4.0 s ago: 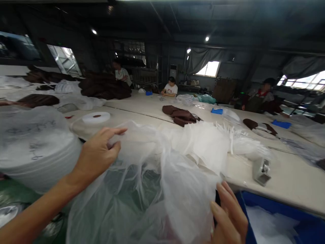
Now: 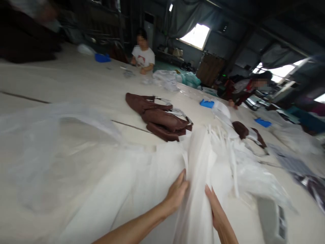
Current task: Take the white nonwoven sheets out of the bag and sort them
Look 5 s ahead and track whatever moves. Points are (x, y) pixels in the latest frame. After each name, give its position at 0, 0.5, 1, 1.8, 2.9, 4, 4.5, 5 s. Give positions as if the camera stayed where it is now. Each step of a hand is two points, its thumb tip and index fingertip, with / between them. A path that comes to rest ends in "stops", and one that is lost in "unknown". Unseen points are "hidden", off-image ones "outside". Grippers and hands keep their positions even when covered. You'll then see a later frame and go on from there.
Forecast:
stack of white nonwoven sheets: (197, 186) (150, 182) (98, 178) (102, 191) (86, 200) (119, 170) (88, 172) (45, 179)

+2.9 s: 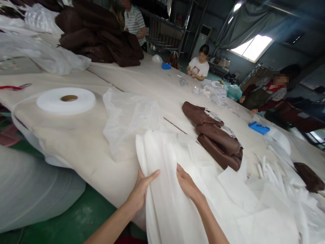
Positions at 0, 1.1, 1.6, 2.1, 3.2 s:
stack of white nonwoven sheets: (165, 190) (184, 172) (163, 165) (131, 155) (127, 160)
left hand: (159, 170)/(149, 164) (169, 174)/(158, 160) unknown

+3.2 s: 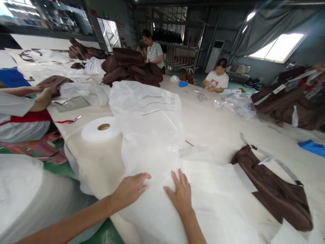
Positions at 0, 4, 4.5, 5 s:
translucent plastic bag: (150, 125) (173, 132) (168, 127) (172, 131)
stack of white nonwoven sheets: (152, 197) (161, 160) (162, 152) (160, 159)
stack of white nonwoven sheets: (218, 197) (218, 197) (218, 197) (205, 209)
left hand: (144, 187)/(152, 179) (154, 152)/(156, 151) (153, 151)/(158, 145) unknown
right hand: (167, 188)/(173, 174) (159, 144)/(160, 143) (170, 144)/(171, 140) (240, 196)/(241, 175)

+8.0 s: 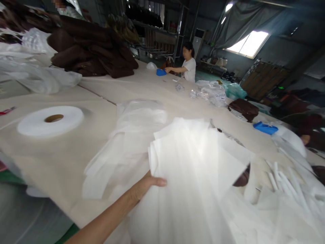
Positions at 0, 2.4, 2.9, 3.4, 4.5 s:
translucent plastic bag: (140, 122) (130, 111) (132, 111) (130, 113) (130, 113)
stack of white nonwoven sheets: (188, 180) hidden (122, 139) (116, 142) (116, 142)
stack of white nonwoven sheets: hidden (155, 153) (155, 153) (141, 176) (165, 210)
left hand: (167, 185)/(173, 168) (131, 143)/(136, 144) (122, 121)/(123, 119) (136, 173)/(133, 163) unknown

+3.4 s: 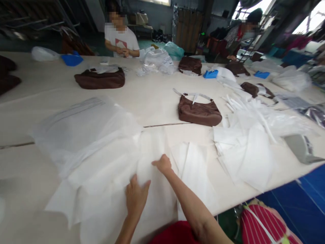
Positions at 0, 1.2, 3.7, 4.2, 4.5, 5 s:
translucent plastic bag: (86, 132) (86, 132) hidden (201, 114) stops
stack of white nonwoven sheets: (155, 176) (190, 177) hidden hidden hidden hidden
right hand: (152, 164)/(156, 160) (190, 165)/(188, 169) unknown

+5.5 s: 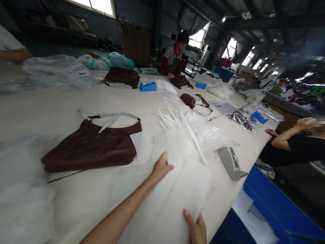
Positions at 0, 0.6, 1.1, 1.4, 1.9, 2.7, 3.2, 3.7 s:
stack of white nonwoven sheets: (170, 193) (166, 196) (170, 202) (170, 211) (173, 203) (181, 203) (173, 188) (174, 186)
left hand: (171, 166)/(167, 153) (162, 160)/(156, 165) (147, 208)/(136, 209) (164, 217)/(164, 207) (177, 196)/(178, 186) (164, 183)/(166, 188) (160, 174)/(149, 169) (157, 181)/(157, 166)
right hand: (186, 209)/(188, 205) (193, 200)/(191, 197) (191, 202)/(190, 199) (190, 210)/(186, 201) (196, 214)/(188, 212) (195, 205)/(197, 197) (196, 187)/(197, 184) unknown

